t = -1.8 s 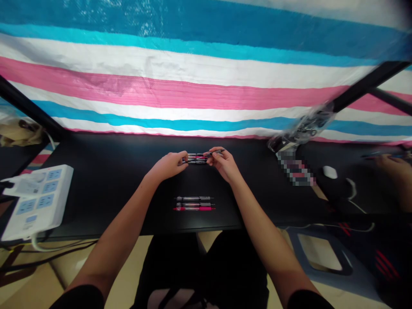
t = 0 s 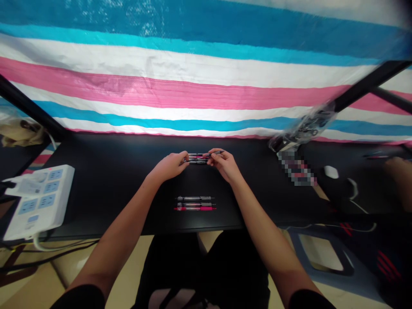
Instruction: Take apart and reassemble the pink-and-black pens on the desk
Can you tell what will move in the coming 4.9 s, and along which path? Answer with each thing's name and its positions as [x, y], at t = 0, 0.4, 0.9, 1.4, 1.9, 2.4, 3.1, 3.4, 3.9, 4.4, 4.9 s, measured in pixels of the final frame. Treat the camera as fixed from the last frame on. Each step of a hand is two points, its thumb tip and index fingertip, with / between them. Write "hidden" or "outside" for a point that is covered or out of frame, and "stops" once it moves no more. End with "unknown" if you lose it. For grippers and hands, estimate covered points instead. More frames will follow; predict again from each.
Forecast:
clear pen with black grip: [184, 161] [185, 162] [185, 161] [186, 161] [187, 160] [184, 158] [186, 158] [187, 159] [186, 157] [189, 157] [192, 157]
black pen grip section: [216, 153] [217, 153] [215, 154] [213, 155] [214, 155] [216, 152] [216, 153] [216, 154] [215, 155] [203, 154] [204, 156]

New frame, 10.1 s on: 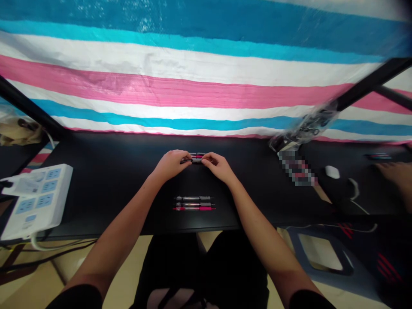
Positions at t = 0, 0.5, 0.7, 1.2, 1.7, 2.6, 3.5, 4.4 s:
clear pen with black grip: [194, 159] [194, 159] [188, 153] [186, 155] [178, 150] stops
left hand: [190, 163]/[191, 161] [191, 160]/[189, 160] [181, 144]/[179, 147] [175, 134]/[177, 153] [162, 134]/[167, 148] [159, 138]/[163, 147] stops

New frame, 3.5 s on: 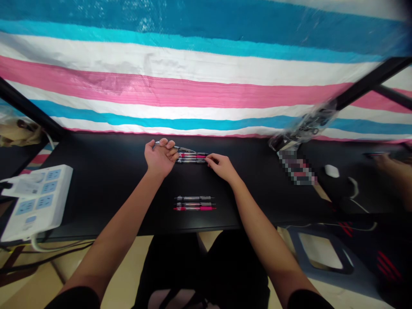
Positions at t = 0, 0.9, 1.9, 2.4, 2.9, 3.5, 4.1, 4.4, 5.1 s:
clear pen with black grip: [176, 148] [176, 148] [177, 147] [178, 147] [189, 154] [193, 154] [193, 160] stops
left hand: [157, 139]/[161, 146] [157, 138]/[163, 147] [158, 138]/[162, 146] [156, 133]/[164, 145] [177, 139]/[180, 149] [186, 145]/[185, 149] [180, 161]/[181, 160] [179, 164]/[180, 164] [179, 163]/[178, 162]

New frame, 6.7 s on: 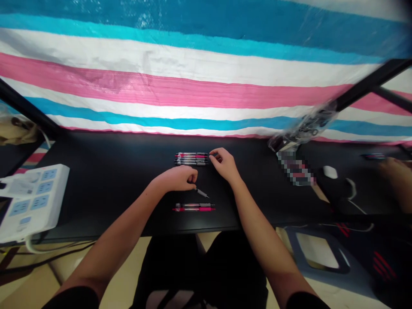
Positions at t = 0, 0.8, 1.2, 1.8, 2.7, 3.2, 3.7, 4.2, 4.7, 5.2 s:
clear pen with gray grip: [195, 188] [194, 162] [194, 161] [193, 160] [192, 158] [185, 158] stops
gray pen grip section: hidden hidden hidden hidden [205, 156] [216, 151] stops
left hand: [193, 190]/[193, 185] [193, 164]/[191, 167] [190, 164]/[191, 164] [189, 164]/[191, 162] [187, 161]/[190, 159] [185, 159]/[189, 158] [186, 162]/[189, 159] [186, 161]/[189, 159] [186, 160]/[189, 158] [187, 160]/[188, 162]
right hand: [210, 156]/[210, 155] [202, 160]/[203, 166] [202, 161]/[202, 163] [202, 161]/[206, 162] [206, 157]/[207, 156] [217, 148]/[218, 150] [214, 148]/[210, 149] [213, 152]/[210, 151] stops

